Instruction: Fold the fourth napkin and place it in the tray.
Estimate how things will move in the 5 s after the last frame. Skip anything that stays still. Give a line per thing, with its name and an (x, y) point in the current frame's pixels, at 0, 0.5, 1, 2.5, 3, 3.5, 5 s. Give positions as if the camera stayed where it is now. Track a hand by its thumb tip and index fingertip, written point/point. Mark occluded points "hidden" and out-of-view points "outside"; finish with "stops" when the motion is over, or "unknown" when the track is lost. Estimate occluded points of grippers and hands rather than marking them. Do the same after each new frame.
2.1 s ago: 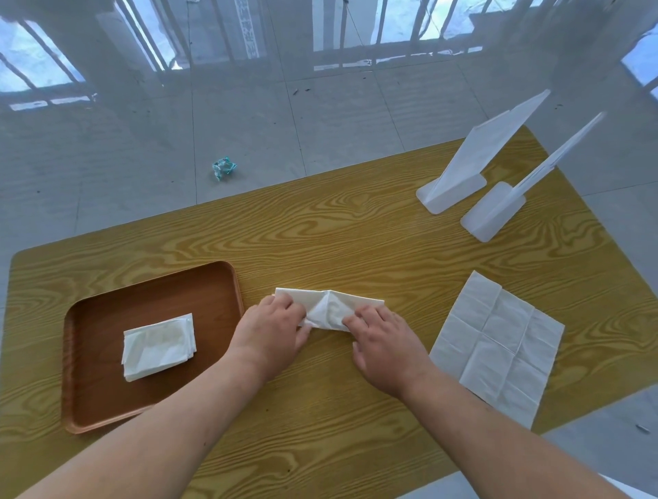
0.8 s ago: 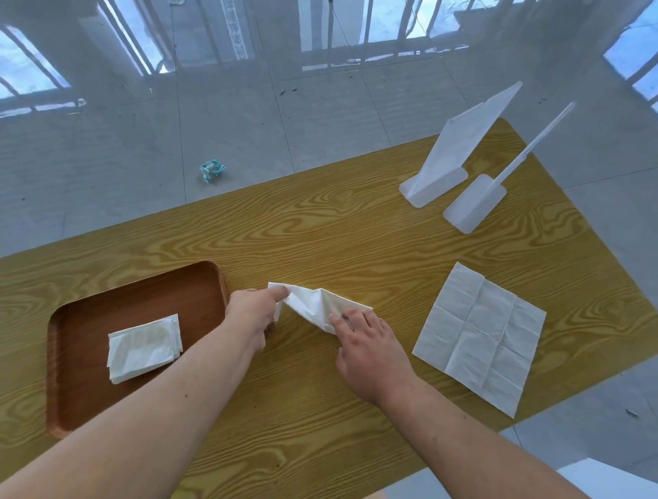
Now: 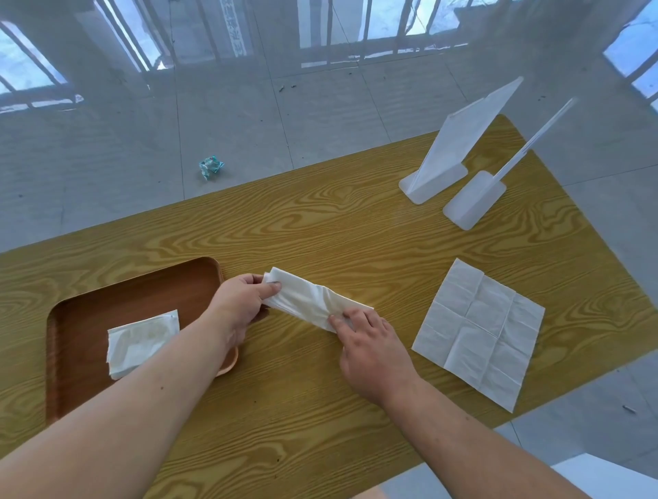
white paper napkin: (317, 303) (343, 304) (356, 297) (356, 317) (338, 300) (328, 293) (170, 333)
left hand: (283, 288)/(280, 288) (350, 283)/(338, 289) (359, 315)/(325, 276) (334, 314)/(335, 297) (329, 300)/(335, 308) (324, 291)/(323, 296) (146, 329)/(142, 349)
right hand: (345, 348)/(334, 314) (351, 347)/(340, 323) (379, 329)/(374, 316) (353, 375)/(331, 348) (356, 301)/(355, 306) (343, 300)/(337, 303) (197, 330)/(200, 337)

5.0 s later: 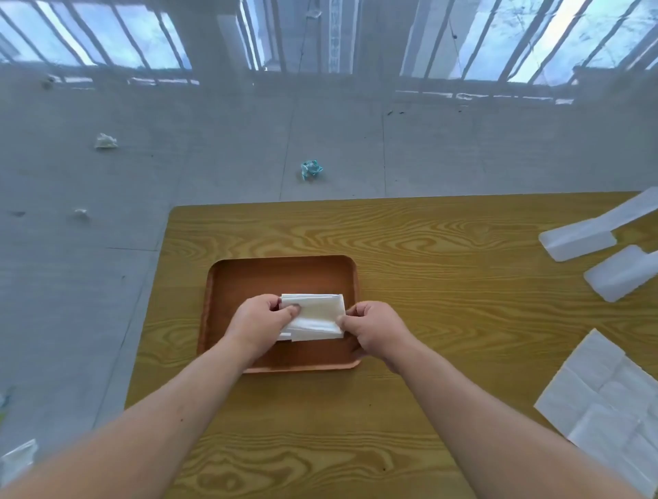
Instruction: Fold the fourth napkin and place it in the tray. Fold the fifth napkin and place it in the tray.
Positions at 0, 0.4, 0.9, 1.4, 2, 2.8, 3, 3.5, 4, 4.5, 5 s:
white paper napkin: (313, 316) (281, 317) stops
white paper napkin: (617, 413) (617, 413) (617, 413) (596, 401) (454, 336) (446, 342) (448, 339) (441, 335) (434, 342) (447, 341) (428, 334)
left hand: (297, 306)/(288, 322) (263, 306)/(247, 318) (391, 350)/(394, 312) (470, 386)/(477, 340) (437, 379)/(437, 340) (431, 391)/(434, 362) (440, 365)/(427, 367) (429, 368)/(427, 348) (438, 389)/(440, 349) (440, 334)/(427, 327) (432, 361)/(421, 337)
right hand: (340, 321)/(341, 328) (308, 316)/(316, 329) (466, 337)/(481, 323) (551, 402)/(574, 381) (465, 395)/(457, 362) (500, 392)/(498, 394) (490, 397)/(492, 372) (488, 384)/(485, 364) (481, 375)/(481, 378) (489, 355)/(483, 343) (465, 378)/(455, 349)

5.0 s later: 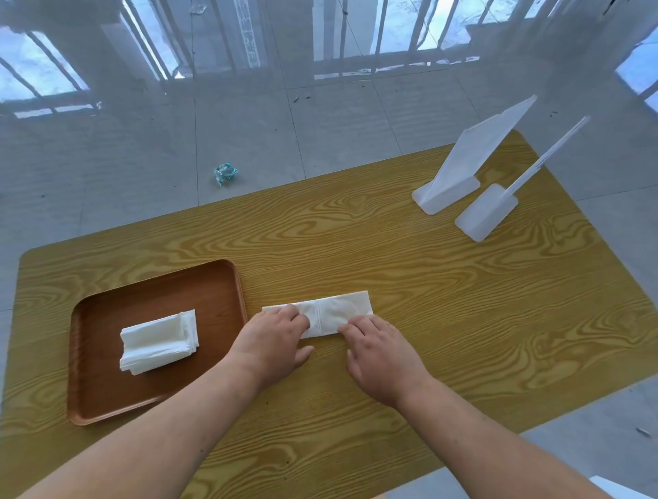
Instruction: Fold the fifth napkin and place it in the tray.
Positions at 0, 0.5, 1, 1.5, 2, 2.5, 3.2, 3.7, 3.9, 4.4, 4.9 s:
white paper napkin: (319, 316) (325, 343) (321, 354) (325, 321) (330, 306) (328, 314) (328, 329) (328, 330) (318, 338) (197, 333) (151, 341)
left hand: (316, 342)/(308, 321) (317, 342)/(302, 307) (323, 343)/(308, 338) (327, 316)/(312, 294) (322, 302)/(318, 313) (319, 315)/(323, 314) (324, 311)/(307, 293) (317, 326)/(315, 323) (302, 328)/(298, 338) (175, 322)/(177, 338) (129, 337)/(115, 360)
right hand: (349, 350)/(340, 324) (357, 348)/(339, 325) (355, 353)/(341, 326) (340, 326)/(340, 330) (339, 313)/(333, 311) (341, 308)/(336, 309) (337, 347)/(346, 334) (353, 323)/(346, 322) (344, 329)/(343, 337) (228, 320)/(234, 334) (177, 321)/(184, 332)

